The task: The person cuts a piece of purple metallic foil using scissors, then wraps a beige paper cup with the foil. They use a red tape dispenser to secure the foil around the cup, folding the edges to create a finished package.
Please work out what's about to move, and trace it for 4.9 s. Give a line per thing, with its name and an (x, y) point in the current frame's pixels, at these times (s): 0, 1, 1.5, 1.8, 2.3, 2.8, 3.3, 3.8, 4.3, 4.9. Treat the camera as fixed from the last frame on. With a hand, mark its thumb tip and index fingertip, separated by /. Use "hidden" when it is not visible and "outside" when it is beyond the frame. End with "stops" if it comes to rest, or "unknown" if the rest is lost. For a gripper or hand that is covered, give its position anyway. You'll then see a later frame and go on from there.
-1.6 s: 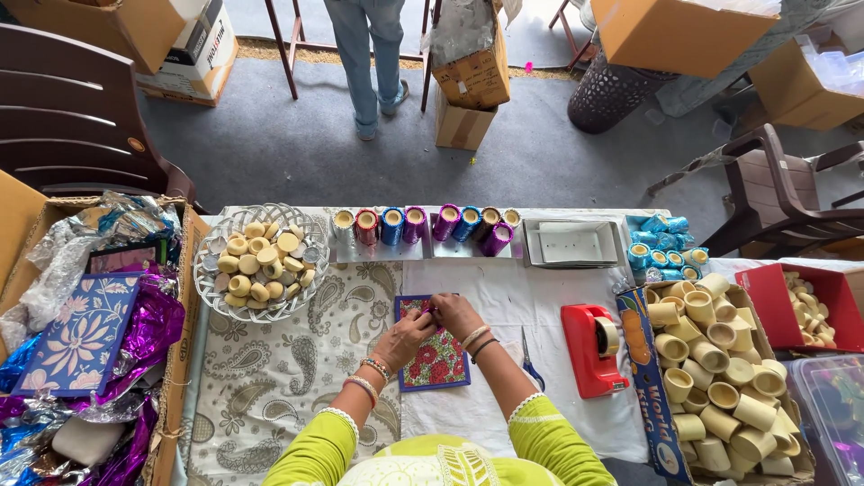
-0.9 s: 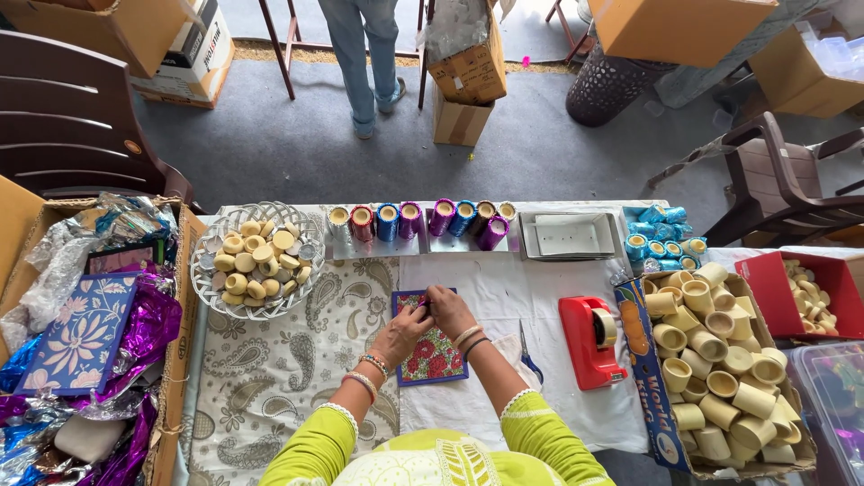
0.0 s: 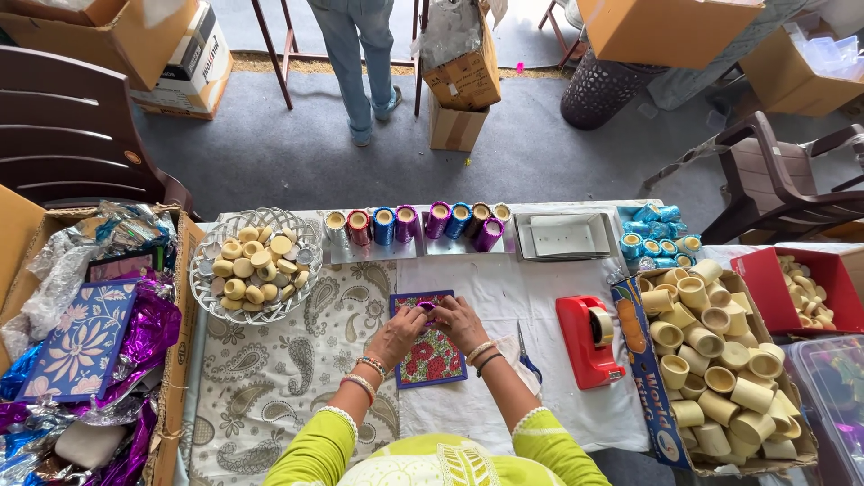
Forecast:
left hand: (416, 327)/(423, 317) (423, 309)/(418, 300) (420, 306)/(415, 293) (426, 312)/(427, 302) (418, 317)/(422, 308) (410, 322)/(420, 314) (413, 321)/(419, 316) (427, 305)/(425, 302) (423, 303)/(424, 298) (410, 322)/(419, 310)

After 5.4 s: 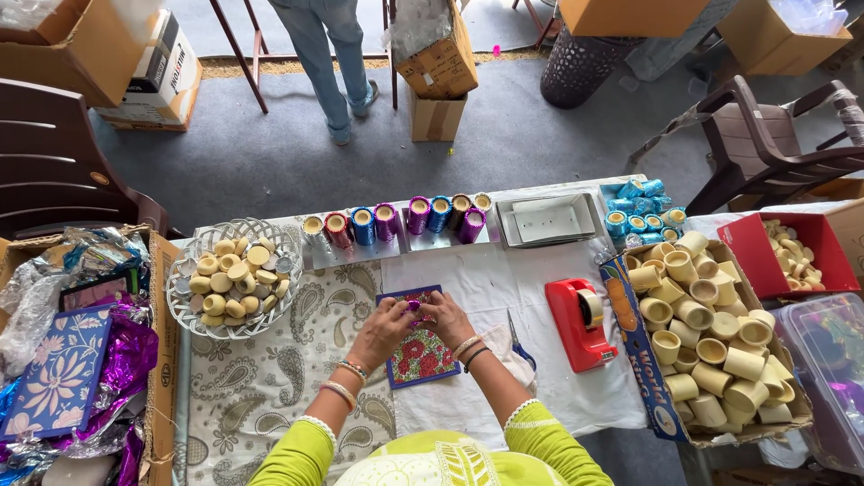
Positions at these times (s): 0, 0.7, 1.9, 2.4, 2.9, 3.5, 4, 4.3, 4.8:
right hand: (418, 328)/(420, 315) (474, 342)/(473, 330) (612, 361)/(615, 351) (602, 332)/(607, 333) (607, 346)/(618, 341) (604, 358)/(602, 360) (451, 332)/(452, 330) (420, 319)/(421, 315) (418, 320)/(416, 310)

